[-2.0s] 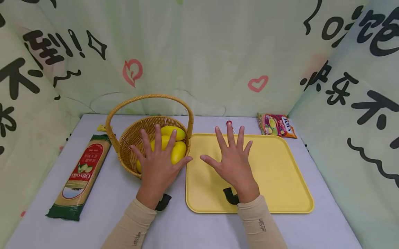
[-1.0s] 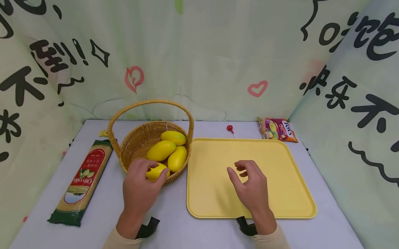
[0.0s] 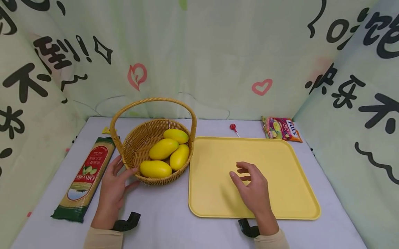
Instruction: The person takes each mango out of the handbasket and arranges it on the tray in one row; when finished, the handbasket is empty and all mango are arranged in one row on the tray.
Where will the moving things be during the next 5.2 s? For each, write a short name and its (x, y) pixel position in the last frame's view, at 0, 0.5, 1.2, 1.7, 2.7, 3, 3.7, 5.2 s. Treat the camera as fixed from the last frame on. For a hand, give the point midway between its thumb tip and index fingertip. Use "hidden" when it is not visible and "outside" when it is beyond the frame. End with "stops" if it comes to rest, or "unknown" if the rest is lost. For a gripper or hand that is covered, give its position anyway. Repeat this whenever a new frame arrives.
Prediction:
right hand: (238, 168) (236, 168) (232, 170) (215, 158) (167, 146) (165, 148) (165, 152) (171, 147)

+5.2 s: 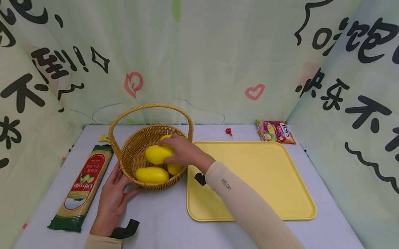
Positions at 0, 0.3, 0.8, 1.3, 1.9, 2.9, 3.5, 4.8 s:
yellow mango: (160, 154) (166, 152) (183, 149) (200, 157) (211, 159) (210, 166) (209, 169) (208, 173)
right hand: (168, 152) (175, 150) (191, 150) (209, 158) (219, 161) (217, 166) (215, 170) (215, 171)

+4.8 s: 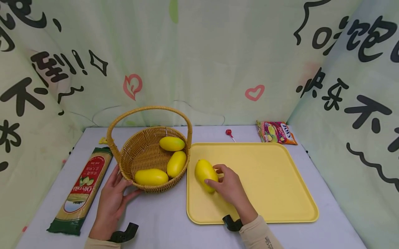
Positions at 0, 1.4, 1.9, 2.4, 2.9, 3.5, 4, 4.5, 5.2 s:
yellow mango: (172, 144) (172, 144) (172, 144) (172, 144) (172, 144) (167, 143) (165, 145) (165, 146) (162, 147)
right hand: (215, 173) (216, 167) (199, 161) (184, 154) (173, 147) (169, 145) (171, 147) (172, 144) (168, 147)

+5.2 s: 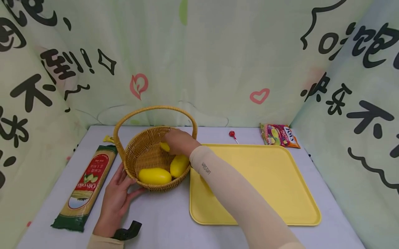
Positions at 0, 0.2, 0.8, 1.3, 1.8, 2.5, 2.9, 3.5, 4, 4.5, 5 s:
yellow mango: (168, 147) (167, 147) (170, 150) (168, 151) (175, 150) (201, 160) (216, 161) (238, 163) (241, 165) (239, 168) (236, 172)
right hand: (172, 147) (171, 147) (171, 149) (171, 149) (181, 145) (209, 156) (225, 158) (246, 159) (249, 162) (246, 164) (242, 166)

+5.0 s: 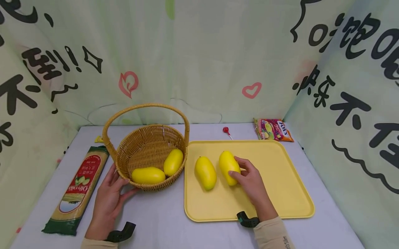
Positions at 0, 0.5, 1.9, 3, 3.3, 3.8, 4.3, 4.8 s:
right hand: (236, 163) (233, 165) (238, 166) (246, 162) (236, 161) (194, 154) (173, 150) (169, 151)

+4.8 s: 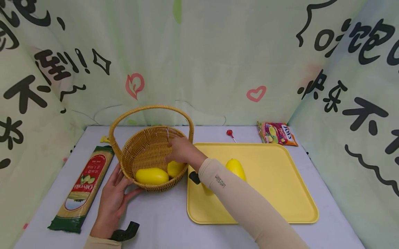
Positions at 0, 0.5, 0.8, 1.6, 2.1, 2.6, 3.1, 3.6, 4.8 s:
yellow mango: (176, 166) (175, 167) (175, 168) (176, 167) (175, 164) (172, 159) (171, 158) (181, 158) (219, 162)
right hand: (173, 152) (176, 160) (175, 165) (173, 165) (172, 161) (171, 158) (172, 158) (182, 160) (222, 164)

